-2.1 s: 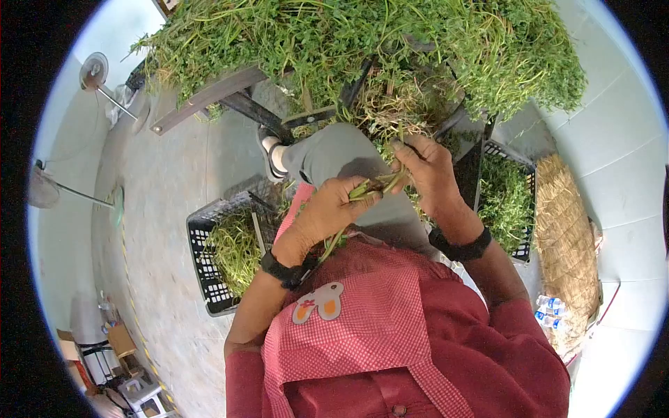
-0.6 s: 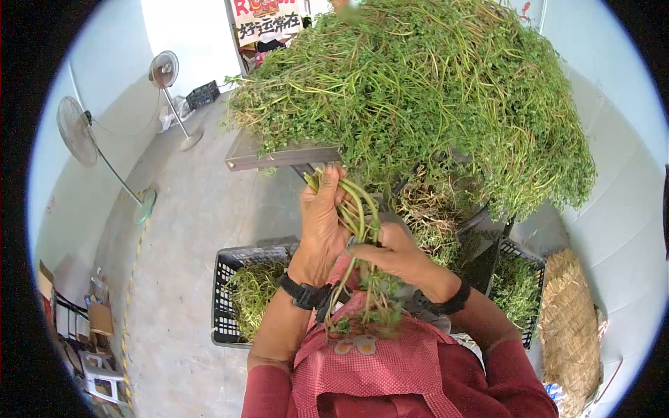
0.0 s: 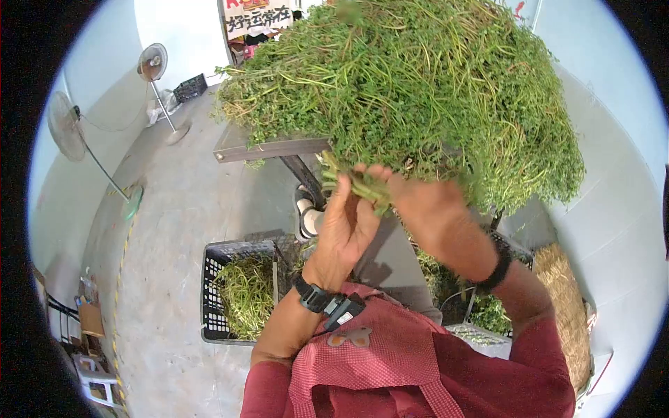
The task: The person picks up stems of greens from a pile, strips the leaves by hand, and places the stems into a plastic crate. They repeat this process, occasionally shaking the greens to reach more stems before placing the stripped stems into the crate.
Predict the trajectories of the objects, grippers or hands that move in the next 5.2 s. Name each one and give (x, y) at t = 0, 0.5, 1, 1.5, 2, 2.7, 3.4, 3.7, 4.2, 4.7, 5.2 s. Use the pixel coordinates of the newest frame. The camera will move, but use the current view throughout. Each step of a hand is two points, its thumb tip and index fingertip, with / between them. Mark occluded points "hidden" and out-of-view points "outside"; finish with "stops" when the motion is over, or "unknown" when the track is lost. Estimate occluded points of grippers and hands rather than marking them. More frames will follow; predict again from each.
bunch of leafy green stems: (368, 189) (369, 253) (363, 251) (360, 248) (362, 255) (368, 256) (359, 251) (367, 256) (367, 256) (360, 256) (367, 269)
left hand: (338, 173)/(362, 169) (344, 234)/(349, 230) (342, 232)/(354, 231) (349, 233)/(361, 230) (353, 237)/(361, 233) (348, 236)/(356, 233) (345, 232)/(356, 230) (349, 232)/(360, 233) (341, 233)/(351, 233) (348, 234)/(358, 234) (359, 241)/(364, 245)
right hand: (412, 219)/(397, 184) (383, 271)/(385, 243) (378, 263)/(380, 256) (367, 242)/(369, 231) (375, 239)/(375, 235) (412, 217)/(402, 217) (368, 268)/(371, 259) (398, 276)/(396, 276) (399, 257)/(394, 254) (375, 263)/(380, 250) (389, 243)/(396, 234)

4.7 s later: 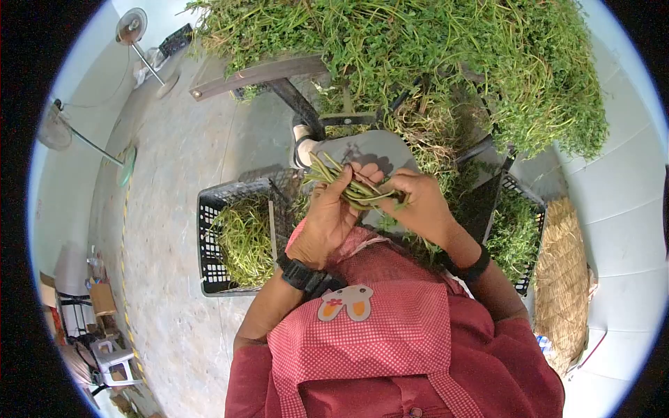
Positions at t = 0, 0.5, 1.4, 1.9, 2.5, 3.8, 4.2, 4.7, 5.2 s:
bunch of leafy green stems: (363, 194) (371, 210) (368, 198) (378, 208) (386, 211) (376, 215) (374, 210) (370, 202) (373, 202)
left hand: (346, 168)/(359, 167) (361, 176)/(367, 180) (350, 169)/(361, 169) (357, 173)/(368, 176) (344, 167)/(355, 168) (334, 162)/(345, 180) (325, 161)/(336, 177) (330, 161)/(350, 170) (338, 165)/(361, 177)
right hand: (382, 203)/(387, 188) (399, 178)/(407, 167) (385, 205)/(391, 195) (416, 170)/(426, 168) (562, 202)/(560, 203) (373, 230)/(372, 235) (415, 237)/(406, 248) (399, 227)/(404, 207) (396, 203)/(401, 196)

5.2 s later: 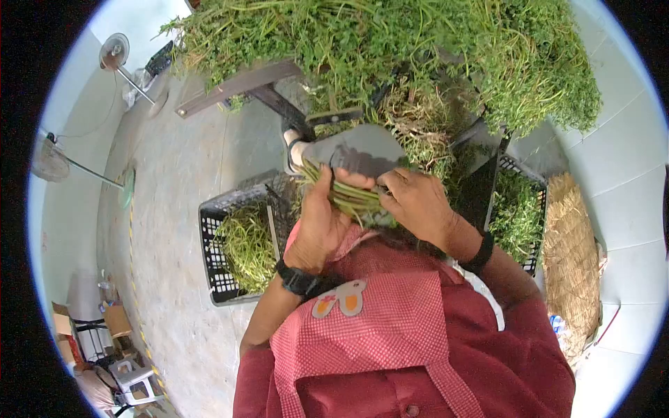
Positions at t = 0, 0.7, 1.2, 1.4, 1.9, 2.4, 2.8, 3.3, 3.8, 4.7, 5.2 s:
bunch of leafy green stems: (358, 198) (362, 200) (361, 198) (359, 198) (370, 197) (358, 190) (362, 195) (366, 210) (354, 199) (357, 210) (354, 207)
left hand: (320, 165)/(343, 174) (317, 166)/(340, 170) (319, 166)/(340, 166) (320, 165)/(342, 167) (320, 164)/(341, 167) (306, 172)/(328, 167) (315, 174)/(336, 173) (313, 172)/(324, 184) (301, 167)/(315, 176) (305, 168)/(317, 180) (304, 165)/(320, 176)
right hand: (381, 196)/(386, 189) (407, 204)/(402, 193) (397, 207)/(394, 195) (397, 206)/(396, 195) (422, 166)/(425, 159) (408, 208)/(401, 205) (385, 209)/(384, 201) (387, 221)/(381, 229) (409, 216)/(400, 231) (427, 295)/(437, 302) (391, 213)/(387, 195)

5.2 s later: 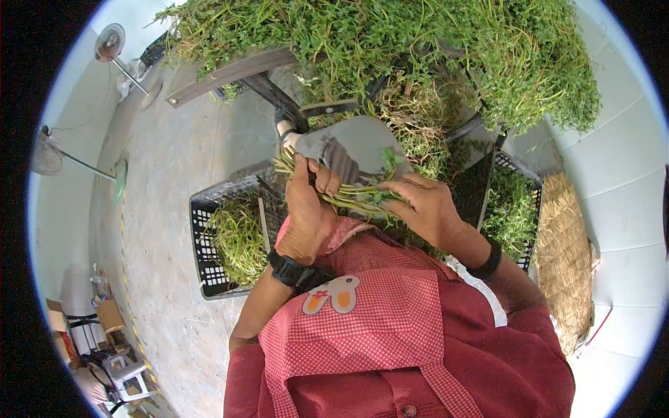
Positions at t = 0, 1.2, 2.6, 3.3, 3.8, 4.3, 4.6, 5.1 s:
bunch of leafy green stems: (348, 201) (352, 207) (358, 204) (368, 209) (365, 197) (354, 191) stops
left hand: (297, 156)/(313, 168) (307, 151)/(321, 173) (302, 150)/(316, 170) (314, 146)/(326, 172) (302, 151)/(323, 156) (293, 155)/(314, 159) (291, 158)/(310, 165) (306, 154)/(327, 162)
right hand: (387, 208)/(382, 188) (380, 204)/(382, 190) (414, 182)/(411, 182) (457, 147)/(465, 148) (542, 189)/(549, 185) (437, 187)/(437, 180) (405, 218)/(409, 204) (409, 190)/(407, 184)

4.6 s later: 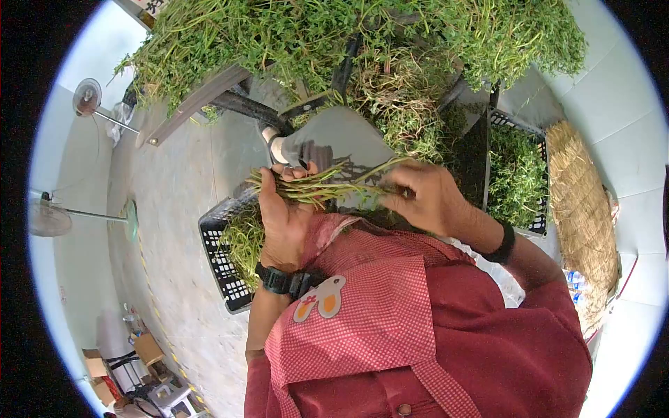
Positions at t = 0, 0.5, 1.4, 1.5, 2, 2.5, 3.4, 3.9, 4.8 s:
left hand: (263, 170)/(280, 172) (273, 163)/(294, 167) (266, 165)/(282, 168) (271, 164)/(286, 168) (267, 168)/(280, 171) (266, 164)/(277, 172) (264, 164)/(277, 174) (272, 167)/(284, 178) (269, 166)/(285, 172)
right hand: (382, 206)/(385, 190) (383, 175)/(381, 169) (384, 169)/(375, 159) (379, 162)/(367, 152) (426, 175)/(418, 184) (406, 149)/(395, 143) (367, 166)/(354, 154) (371, 148)/(366, 137) (387, 166)/(384, 168)

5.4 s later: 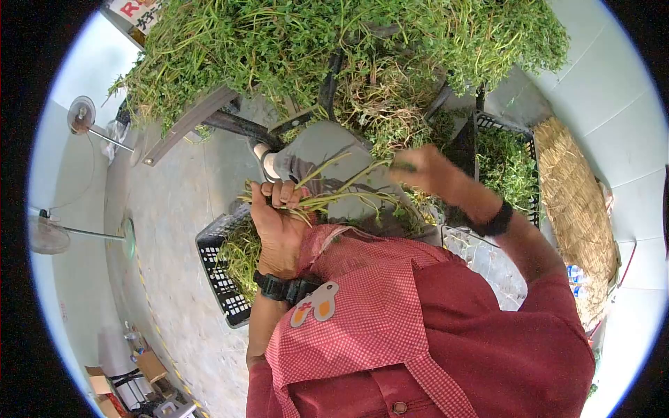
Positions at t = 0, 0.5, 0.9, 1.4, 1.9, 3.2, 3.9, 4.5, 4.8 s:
bunch of leafy green stems: (317, 200) (316, 207) (314, 205) (300, 209) (289, 215) (289, 206) (287, 204) stops
left hand: (253, 181)/(268, 194) (250, 183)/(263, 200) (245, 183)/(257, 200) (232, 190)/(243, 206) (222, 201)/(230, 216) (227, 195)/(233, 210) (230, 191)/(235, 206) stops
right hand: (391, 179)/(397, 172) (397, 178)/(389, 183) (388, 193)/(392, 181) (396, 162)/(405, 155) (411, 154)/(403, 154) (396, 174)/(391, 157) (348, 208)/(338, 208) (375, 186)/(365, 185) (368, 216)/(369, 221)

